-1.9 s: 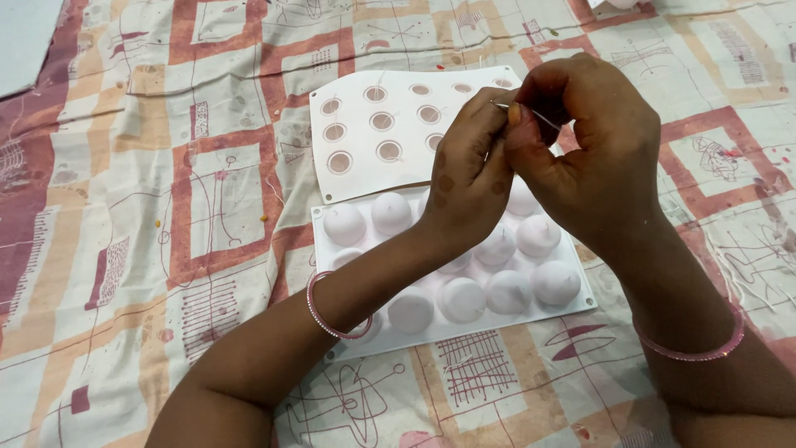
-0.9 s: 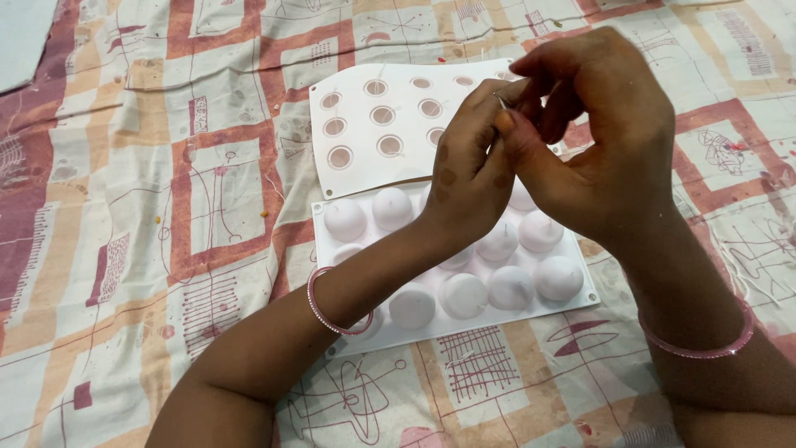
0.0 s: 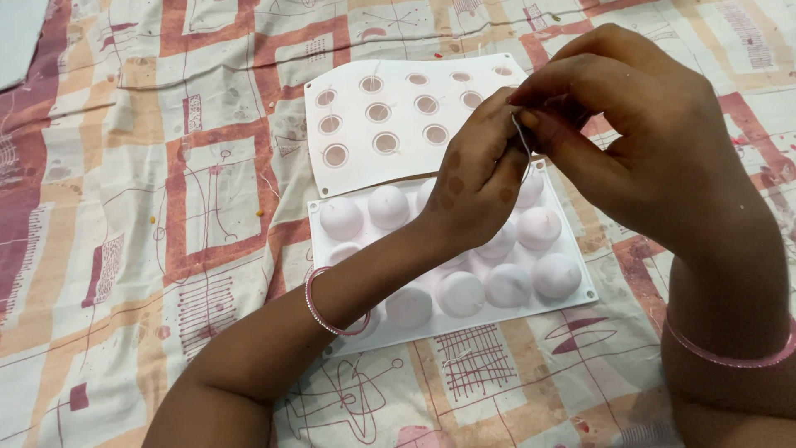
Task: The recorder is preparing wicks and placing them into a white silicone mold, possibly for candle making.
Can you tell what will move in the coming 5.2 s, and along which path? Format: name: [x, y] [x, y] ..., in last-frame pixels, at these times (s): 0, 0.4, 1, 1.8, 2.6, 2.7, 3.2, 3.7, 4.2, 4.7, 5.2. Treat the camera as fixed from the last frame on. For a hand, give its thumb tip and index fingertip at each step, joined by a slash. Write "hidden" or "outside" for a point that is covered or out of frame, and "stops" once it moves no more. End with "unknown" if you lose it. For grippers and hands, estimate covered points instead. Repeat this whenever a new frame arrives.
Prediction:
long metal needle: hidden hidden [467, 84] [460, 90] [483, 99] [477, 95] [450, 86] [479, 112] [492, 116] hidden hidden
short white wick thread: [522, 137] [514, 115] hidden hidden [519, 124] [522, 118] [519, 98] [509, 105] [506, 106] [529, 114] [533, 119]
left hand: [521, 143]/[541, 124] [534, 137]/[546, 124] [440, 45]/[463, 68] [475, 53]/[496, 65] [511, 115]/[501, 118] [512, 109]/[502, 115] [498, 84]/[503, 87] [511, 114]/[529, 105] [520, 128]/[533, 114] [526, 124]/[542, 100] [531, 129]/[541, 109]
right hand: [526, 119]/[528, 88] [527, 119]/[532, 94] [512, 136]/[510, 121] [491, 185]/[486, 181] [525, 129]/[538, 117] [529, 123]/[537, 98] [535, 102]/[531, 93] [531, 106]/[526, 92] [523, 110]/[526, 93] [517, 114]/[527, 93] [519, 124]/[529, 102]

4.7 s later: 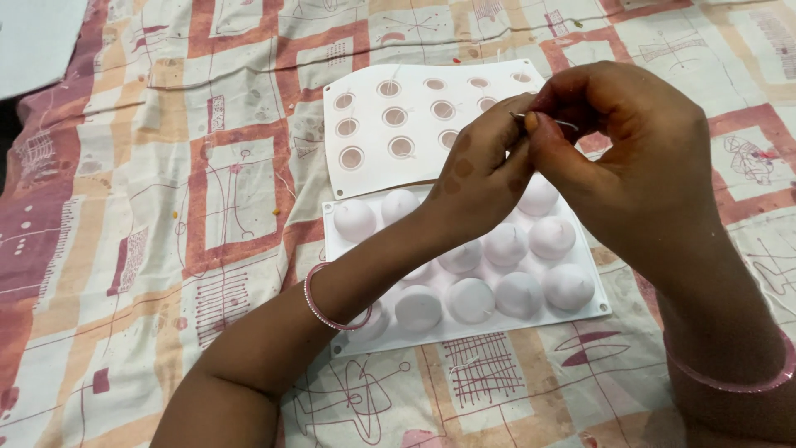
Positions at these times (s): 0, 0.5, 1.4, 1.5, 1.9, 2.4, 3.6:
short white wick thread: [547, 121] [551, 126] [542, 125] [546, 124] [548, 124] [540, 161] [546, 166]
left hand: [545, 131]/[562, 106] [550, 135]/[562, 115] [547, 139]/[557, 111] [548, 139]/[558, 115] [546, 144]/[559, 109] [562, 149]/[584, 128] [575, 169]/[568, 193]
right hand: [535, 121]/[546, 99] [536, 131]/[548, 108] [524, 124]/[536, 107] [527, 125]/[538, 107] [529, 132]/[540, 105] [575, 117]/[573, 86] [576, 136]/[580, 116]

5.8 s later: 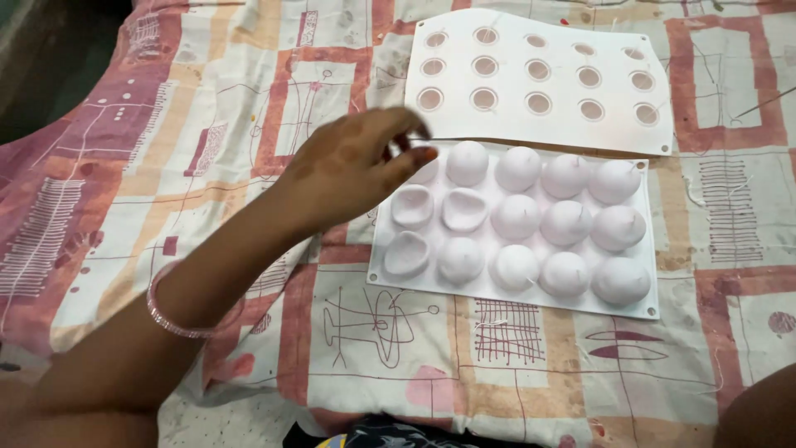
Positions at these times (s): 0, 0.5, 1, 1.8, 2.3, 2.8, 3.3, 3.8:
white silicone mold with round domes: [516, 224] [516, 224] [477, 187] [460, 191] [457, 198] [461, 206] [463, 211] [467, 209]
left hand: [437, 150]/[421, 134] [401, 178]/[394, 195] [365, 159]/[382, 157] [359, 162]/[384, 161] [362, 162]/[381, 156] [369, 195]/[365, 167] [377, 230]/[396, 210] [367, 249]/[395, 204]

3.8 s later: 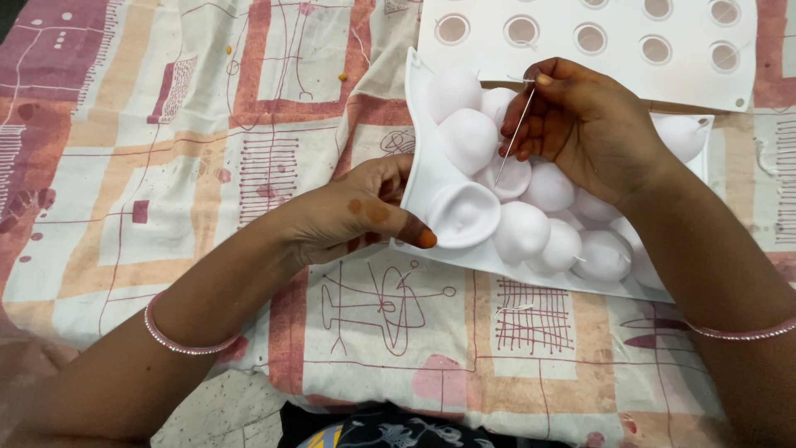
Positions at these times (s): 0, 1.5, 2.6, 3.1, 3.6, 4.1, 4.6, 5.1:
white silicone mold with round domes: [551, 193] [554, 191] [553, 189] [555, 186] [557, 185] [571, 184] [564, 179] [563, 180]
long metal needle: [515, 134] [521, 125] [524, 127] [528, 130] [528, 123] [531, 113] stops
short white wick thread: [522, 81] [529, 78] [531, 74] [540, 71] [534, 67] [542, 62] stops
left hand: [429, 244]/[452, 179] [438, 225]/[464, 157] [378, 172]/[395, 158] [406, 149]/[371, 178] [443, 202]/[419, 225] [479, 224]/[462, 197] [451, 237]/[442, 216] [435, 211]/[450, 202]
right hand: [550, 76]/[526, 83] [551, 74]/[527, 81] [554, 68]/[531, 79] [560, 63]/[538, 71] [561, 59]/[539, 68] [563, 53]/[542, 63] stops

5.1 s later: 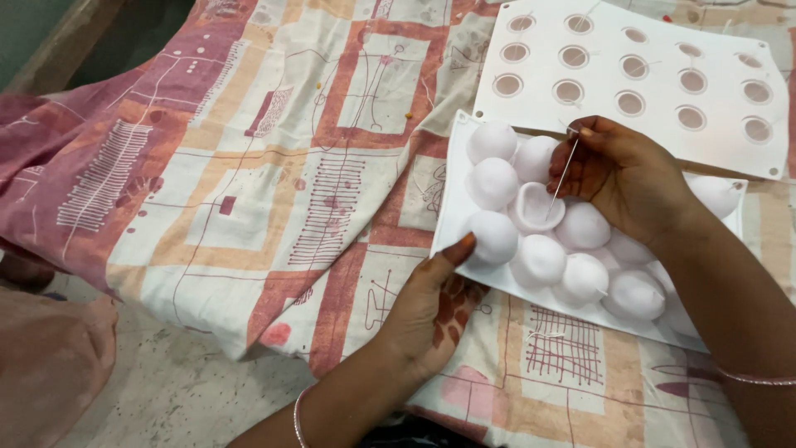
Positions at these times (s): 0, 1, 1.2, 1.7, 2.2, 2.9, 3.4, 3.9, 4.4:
white silicone mold with round domes: [583, 231] [596, 226] [596, 227] [596, 226] [600, 225] [599, 223] [597, 222] [603, 223] [600, 229]
long metal needle: [562, 177] [533, 207] [534, 205] [524, 210] [521, 203] [510, 205] hidden hidden hidden
short white wick thread: [572, 132] [549, 190] [554, 182] [536, 191] [522, 189] [510, 199] [511, 206] [535, 191] [529, 193]
left hand: [468, 242]/[481, 238] [467, 239]/[483, 247] [465, 240]/[484, 246] [467, 239]/[487, 246] [464, 243]/[483, 244] [463, 242]/[484, 243] [462, 261]/[483, 242] [482, 267]/[489, 260] [488, 276]/[499, 262]
right hand: [592, 129]/[572, 135] [577, 196]/[586, 180] [582, 190]/[589, 173] [559, 198]/[562, 178] [546, 193]/[545, 178] [525, 203]/[526, 191] [501, 231]/[501, 196] [522, 246]/[514, 164] [519, 241]/[511, 156]

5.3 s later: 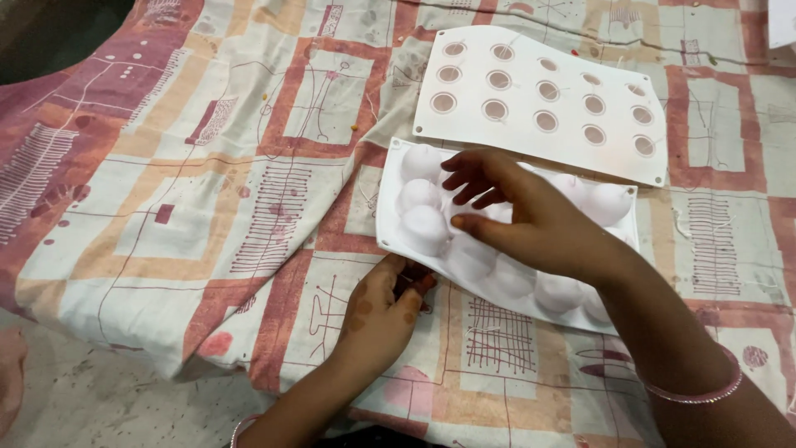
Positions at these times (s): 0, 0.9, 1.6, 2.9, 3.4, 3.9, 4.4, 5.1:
left hand: [412, 294]/[422, 258] [412, 297]/[404, 288] [402, 305]/[395, 283] [356, 182]/[356, 173] [353, 203]/[357, 196] [410, 207]/[418, 208] [406, 198]/[426, 201] [407, 198]/[417, 206]
right hand: [456, 224]/[448, 171] [450, 219]/[442, 215] [459, 229]/[451, 220] [456, 220]/[447, 212] [455, 222]/[443, 216] [435, 216]/[425, 191] [439, 218]/[431, 215] [443, 215]/[436, 211]

